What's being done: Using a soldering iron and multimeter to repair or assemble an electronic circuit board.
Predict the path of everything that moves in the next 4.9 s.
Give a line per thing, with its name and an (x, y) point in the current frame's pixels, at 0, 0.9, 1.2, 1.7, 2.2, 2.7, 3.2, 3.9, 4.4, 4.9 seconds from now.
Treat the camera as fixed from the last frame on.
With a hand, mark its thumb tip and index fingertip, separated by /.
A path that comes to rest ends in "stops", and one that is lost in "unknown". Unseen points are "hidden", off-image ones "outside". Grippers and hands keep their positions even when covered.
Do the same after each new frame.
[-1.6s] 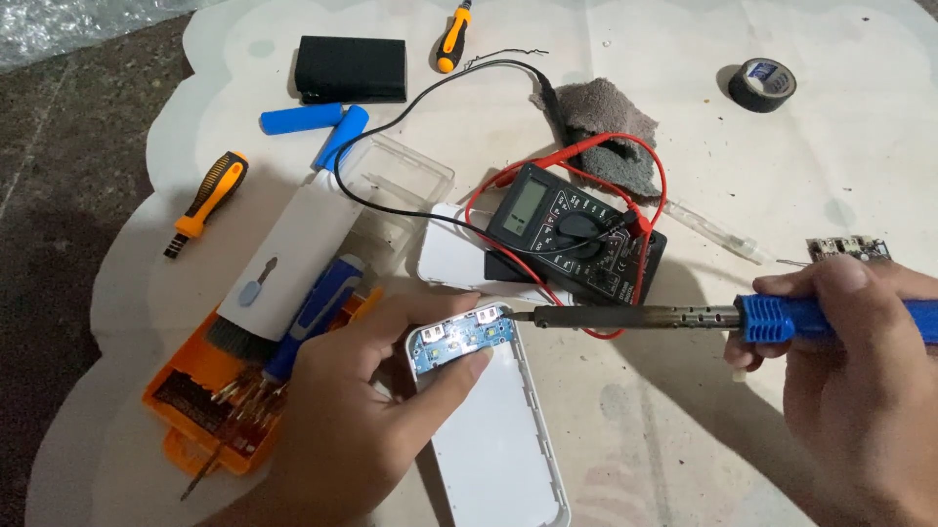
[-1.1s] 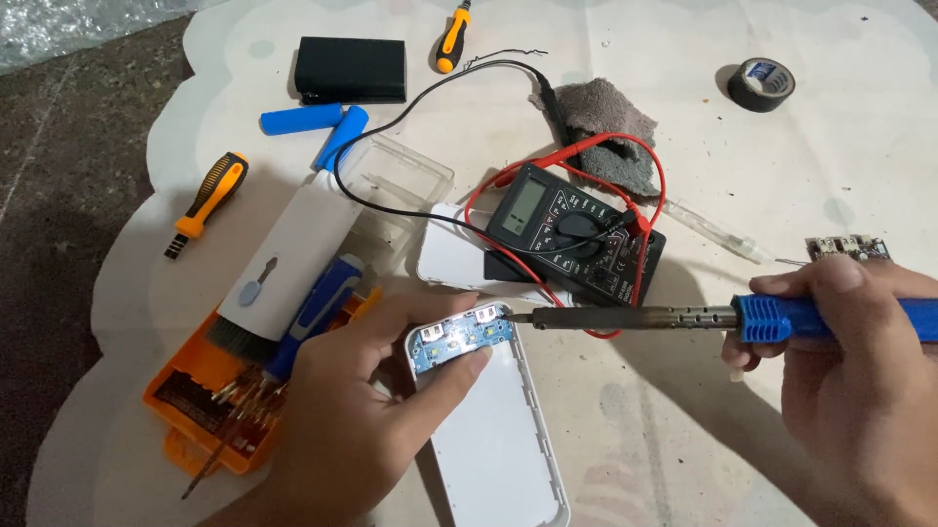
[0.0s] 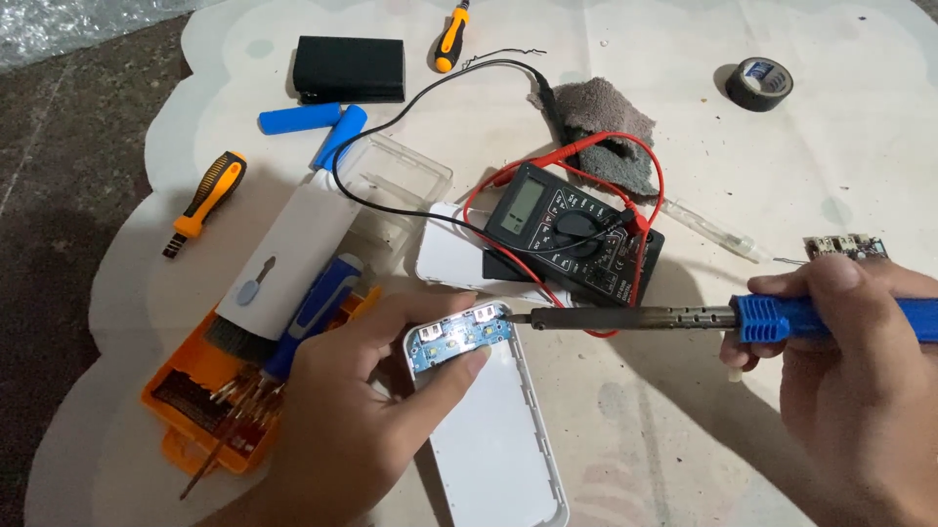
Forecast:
blue-handled soldering iron: (728, 318) (730, 318) (728, 318) (731, 315) (728, 320) (723, 326) (729, 324) (717, 335) stops
right hand: (829, 265)/(808, 304) (828, 266)/(804, 299) (828, 264)/(800, 302) (829, 264)/(805, 299) (826, 269)/(804, 306) (823, 272)/(805, 310) (831, 275)/(795, 305) (820, 293)/(767, 315) (822, 298)/(763, 319) (816, 297)/(758, 325)

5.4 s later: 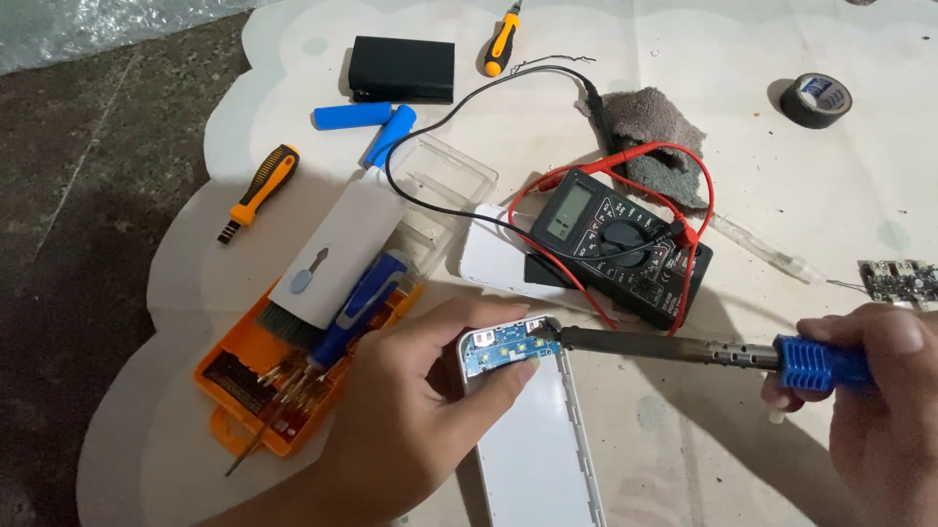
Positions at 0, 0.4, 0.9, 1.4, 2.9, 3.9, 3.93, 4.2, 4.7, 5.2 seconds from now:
blue-handled soldering iron: (771, 357) (769, 357) (767, 361) (769, 361) (842, 305) (813, 298) (813, 300) (800, 311) (803, 319) (790, 342)
white power bank case with blue circuit board: (532, 436) (532, 435) (532, 436) (531, 435) (532, 443) (503, 431) (506, 432) (503, 445) (515, 440) (520, 445)
left hand: (527, 365)/(535, 317) (528, 366)/(535, 317) (526, 365)/(534, 315) (528, 364)/(534, 319) (532, 383)/(537, 319) (525, 360)/(530, 322) (525, 359)/(534, 326) (512, 338)/(533, 338) (530, 365)/(541, 324) (538, 374)/(542, 327)
right hand: (891, 319)/(821, 346) (885, 322)/(809, 349) (880, 321)/(816, 350) (883, 322)/(823, 352) outside/(900, 282) (913, 243)/(871, 295) (912, 244)/(891, 302) (895, 244)/(820, 285) (906, 265)/(856, 284) (870, 306)/(840, 319)

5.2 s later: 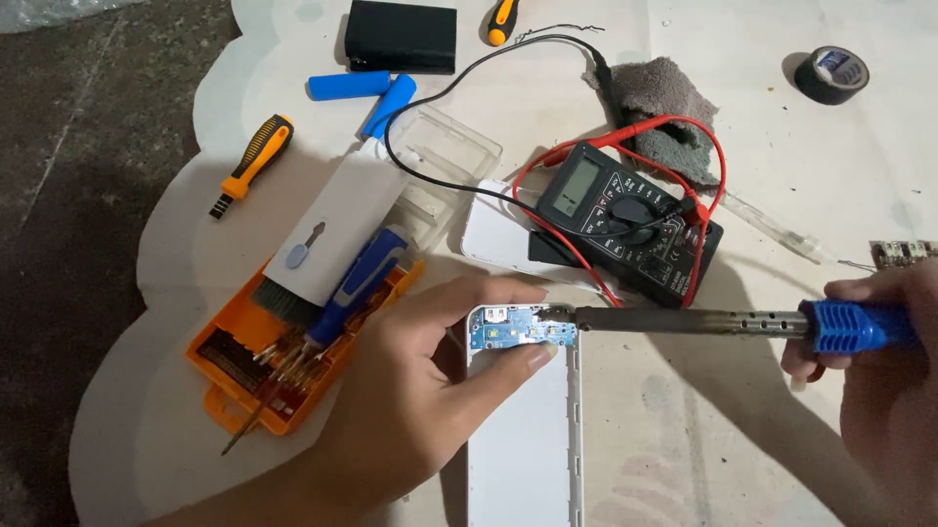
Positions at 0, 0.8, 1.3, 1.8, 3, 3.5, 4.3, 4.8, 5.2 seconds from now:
blue-handled soldering iron: (797, 324) (781, 332) (779, 335) (780, 338) (780, 331) (779, 331) (779, 330) (793, 322) (786, 322)
right hand: (882, 287)/(849, 300) (849, 306)/(824, 308) (836, 304)/(825, 326) (831, 303)/(827, 341) (832, 299)/(832, 325) (843, 314)/(824, 302) (841, 299)/(827, 324) (866, 281)/(841, 310) (904, 269)/(844, 307)

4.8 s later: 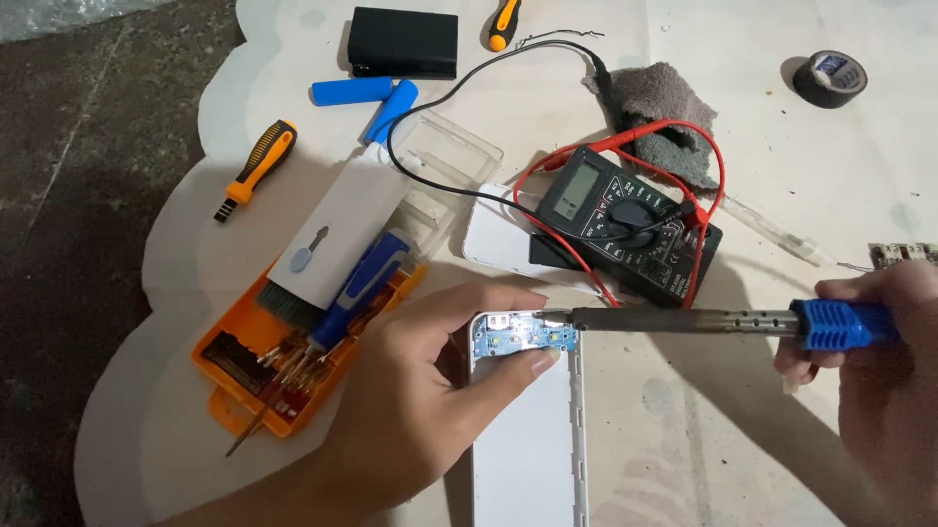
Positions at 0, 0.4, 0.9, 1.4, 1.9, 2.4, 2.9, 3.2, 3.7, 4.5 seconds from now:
right hand: (861, 283)/(837, 312) (899, 271)/(840, 309) (896, 274)/(849, 308) (895, 274)/(831, 307) (895, 275)/(840, 310) (894, 279)/(837, 310) (894, 277)/(839, 314) (895, 282)/(857, 315) (896, 282)/(860, 315) (898, 285)/(865, 316)

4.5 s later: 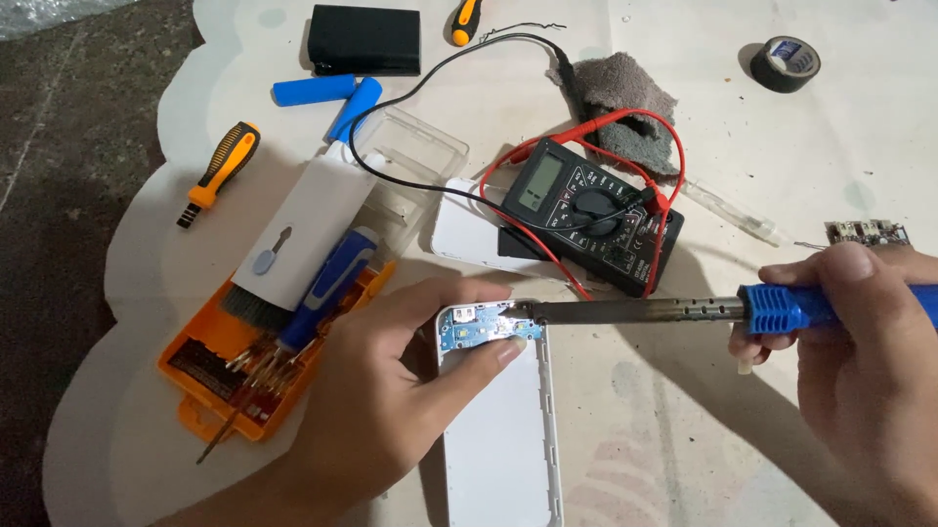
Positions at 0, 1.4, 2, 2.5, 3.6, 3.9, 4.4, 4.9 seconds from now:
blue-handled soldering iron: (737, 309) (728, 315) (692, 328) (688, 329) stops
white power bank case with blue circuit board: (498, 420) (479, 418) stops
left hand: (510, 345)/(506, 304) (488, 344)/(487, 300) stops
right hand: (842, 260)/(814, 291) (837, 283)/(771, 280) (782, 320)/(737, 293) (772, 322)/(730, 295) stops

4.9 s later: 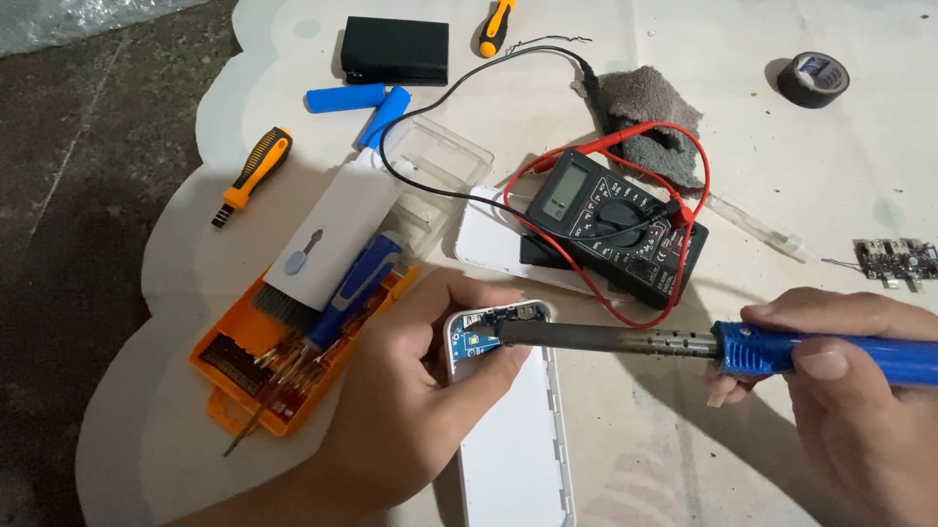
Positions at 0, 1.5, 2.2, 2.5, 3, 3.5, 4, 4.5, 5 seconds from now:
blue-handled soldering iron: (712, 346) (768, 316) (763, 319) (759, 322) (762, 320) (740, 326) stops
right hand: (807, 346)/(756, 314) (895, 272)/(814, 299) (880, 270)/(816, 306) (875, 274)/(812, 306) (877, 273)/(811, 301) (847, 298)/(787, 301) stops

